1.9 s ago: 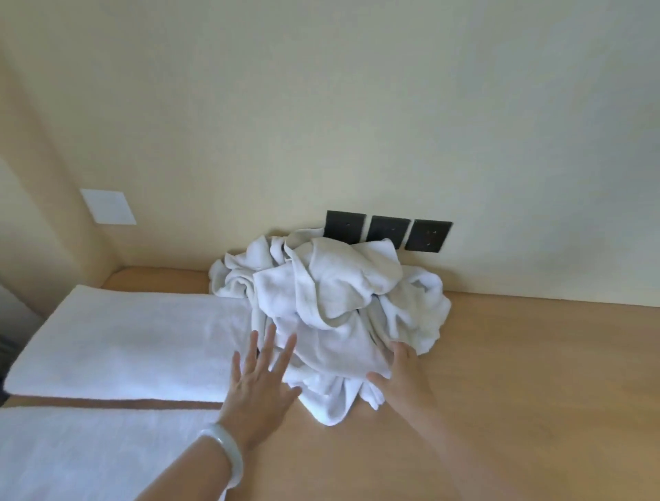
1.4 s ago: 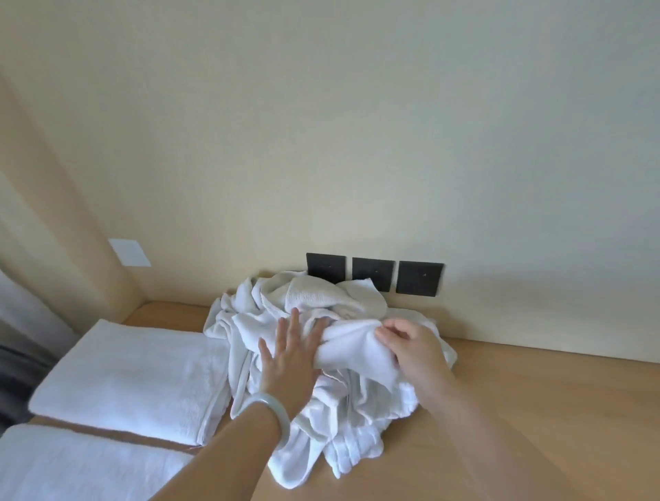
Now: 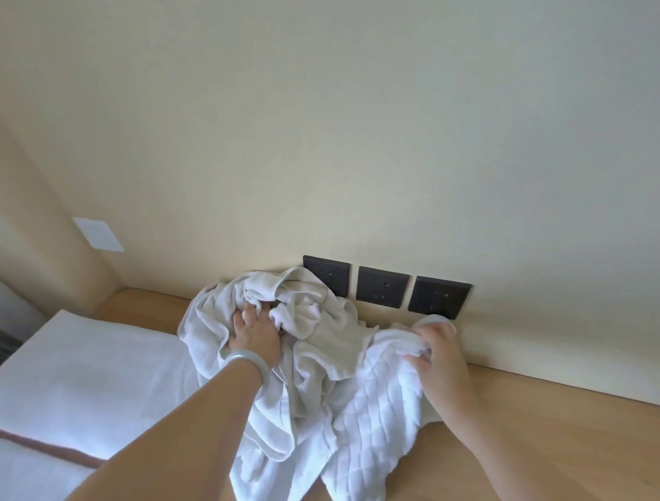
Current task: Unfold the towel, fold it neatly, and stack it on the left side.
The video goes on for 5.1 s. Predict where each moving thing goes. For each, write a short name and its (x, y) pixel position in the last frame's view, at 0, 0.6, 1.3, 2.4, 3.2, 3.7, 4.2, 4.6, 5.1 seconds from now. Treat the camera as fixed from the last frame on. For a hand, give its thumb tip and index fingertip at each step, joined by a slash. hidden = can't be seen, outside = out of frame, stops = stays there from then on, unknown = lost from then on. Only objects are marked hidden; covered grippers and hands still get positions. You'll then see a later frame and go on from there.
white terry hand towel: (315, 346) (315, 346) (311, 387) (494, 227) outside outside outside outside outside
white quilted bath mat: (382, 408) (391, 424) (432, 343) (465, 434) stops
left hand: (277, 324)/(268, 301) (284, 390)/(236, 330) (272, 394)/(280, 370) (324, 291)/(326, 301) (630, 148)/outside outside outside outside outside
right hand: (411, 352)/(407, 334) (383, 383)/(384, 381) (524, 262)/(508, 263) outside unknown

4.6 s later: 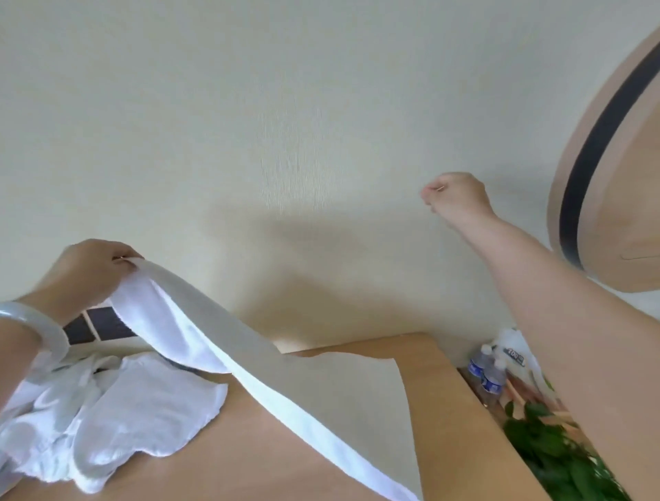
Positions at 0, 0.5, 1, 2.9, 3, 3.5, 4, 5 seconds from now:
white terry hand towel: (294, 382) (268, 427) (239, 389) (275, 448) (275, 447) (286, 427) stops
left hand: (120, 266)/(140, 270) (163, 342)/(165, 347) (95, 311)/(102, 313) outside outside (247, 450)/(247, 425) (268, 448)/(271, 465) (273, 437)/(286, 425)
right hand: (427, 192)/(425, 197) (323, 474)/(334, 469) (359, 340)/(346, 341) (418, 495)/(411, 482) (405, 483)/(407, 482) (292, 438)/(281, 434) (279, 445)/(273, 438) (276, 436)/(275, 426)

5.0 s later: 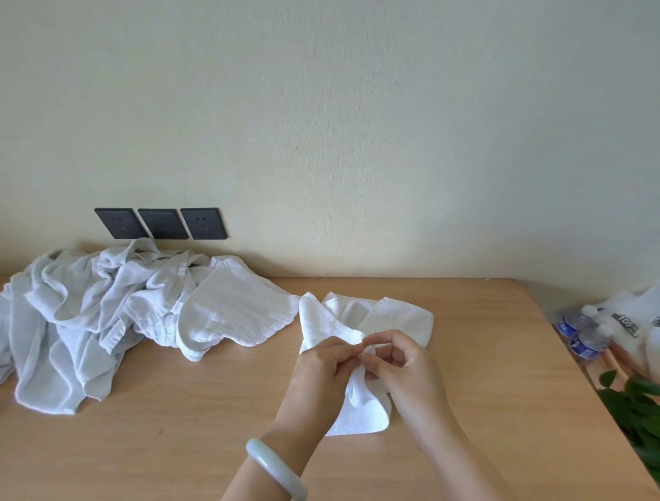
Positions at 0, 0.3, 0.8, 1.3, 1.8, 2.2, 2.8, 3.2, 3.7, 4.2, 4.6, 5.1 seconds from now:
white terry hand towel: (359, 346) (364, 337) (372, 268) (367, 214) (360, 366) (362, 376) (364, 391) (374, 409) stops
left hand: (358, 355)/(371, 347) (312, 350)/(316, 352) (240, 189)/(248, 187) (261, 142)/(266, 127) (275, 475)/(277, 458) (269, 494)/(275, 485) (333, 452)/(328, 410) (327, 381)/(319, 353) (334, 347)/(327, 323) (330, 341)/(321, 318) (330, 331)/(325, 311) (326, 338)/(327, 316)
right hand: (362, 356)/(362, 346) (409, 252)/(415, 247) (518, 142)/(524, 143) (520, 151)/(529, 151) (461, 456)/(470, 453) (470, 486)/(480, 477) (378, 446)/(385, 414) (349, 380)/(354, 358) (345, 341)/(349, 325) (396, 326)/(414, 310) (371, 325)/(382, 312) (397, 316)/(418, 305)

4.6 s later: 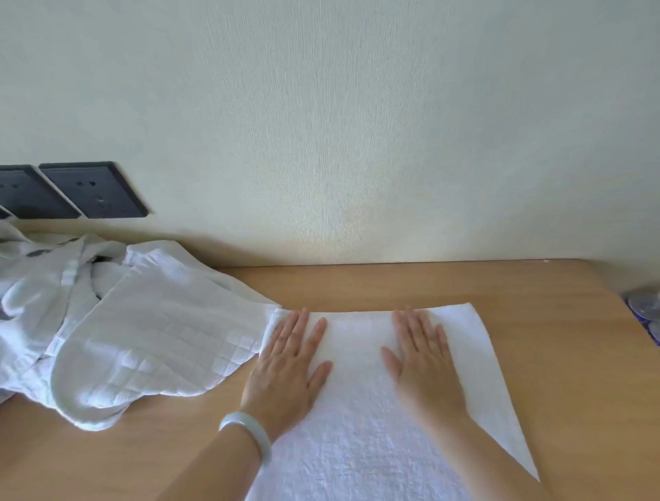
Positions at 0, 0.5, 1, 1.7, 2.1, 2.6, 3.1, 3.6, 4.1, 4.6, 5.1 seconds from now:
white terry hand towel: (382, 424) (380, 423) (385, 426) (381, 437) (376, 447) (381, 451) (377, 453) (381, 464) (381, 466) (382, 493) (382, 493)
left hand: (326, 360)/(317, 322) (321, 371)/(320, 333) (308, 401)/(309, 358) outside outside outside (240, 500)/outside outside outside outside/(271, 473) outside/(340, 448)
right hand: (388, 346)/(401, 318) (432, 337)/(457, 309) (402, 455)/(418, 404) outside/(405, 436) outside (520, 453)/(544, 469) (538, 459)/(566, 486) outside outside outside/(472, 458) (386, 498)/(390, 438)

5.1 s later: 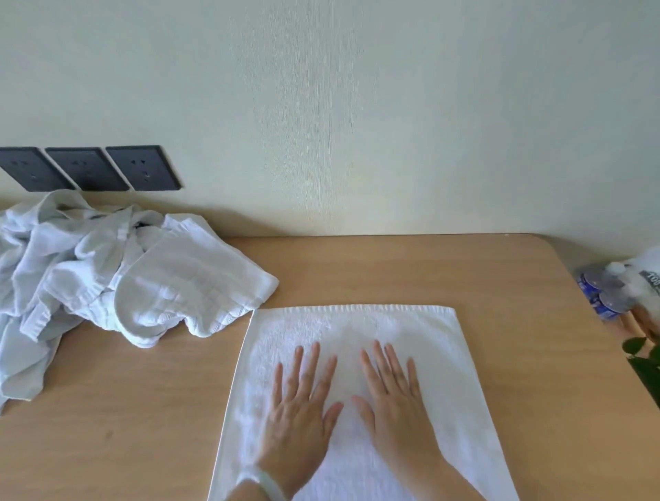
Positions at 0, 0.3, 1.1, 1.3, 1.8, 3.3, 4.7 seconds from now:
white terry hand towel: (359, 408) (359, 408) (356, 389) (356, 387) (355, 389) (360, 439) (362, 465)
left hand: (334, 404)/(326, 362) (291, 377)/(287, 350) (272, 325)/(269, 314) (264, 322)/(259, 321) (254, 321)/(255, 327) outside/(222, 485) outside/(320, 445)
right hand: (359, 392)/(365, 357) (418, 351)/(422, 335) (431, 330)/(425, 324) (434, 309)/(439, 314) (442, 316)/(444, 320) (497, 500)/(503, 488) outside/(348, 446)

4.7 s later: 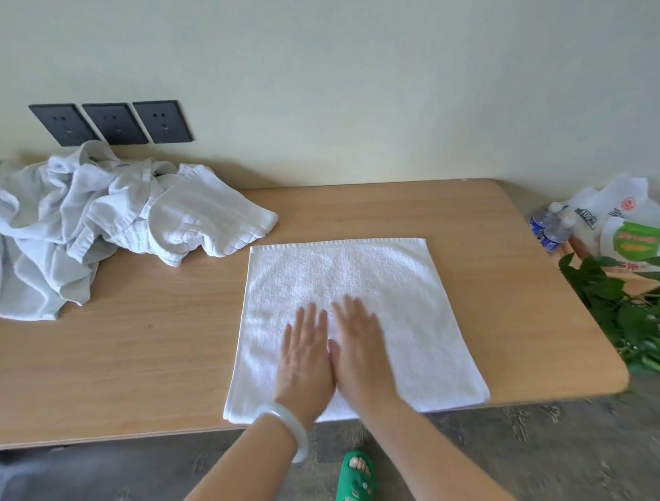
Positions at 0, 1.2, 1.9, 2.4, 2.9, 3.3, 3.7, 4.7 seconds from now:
white terry hand towel: (349, 325) (349, 325) (353, 327) (341, 353) (339, 322) (334, 320) (332, 322) (330, 331)
left hand: (327, 340)/(317, 301) (336, 419)/(329, 362) (223, 443)/(267, 380) (218, 383)/(245, 363) (229, 301)/(221, 307) (230, 296)/(230, 304) (223, 322)/(218, 335) (304, 337)/(292, 308)
right hand: (337, 339)/(337, 304) (358, 402)/(354, 348) (444, 385)/(392, 356) (432, 349)/(442, 356) (426, 266)/(435, 274) (422, 272)/(428, 285) (428, 292)/(443, 300) (317, 340)/(321, 313)

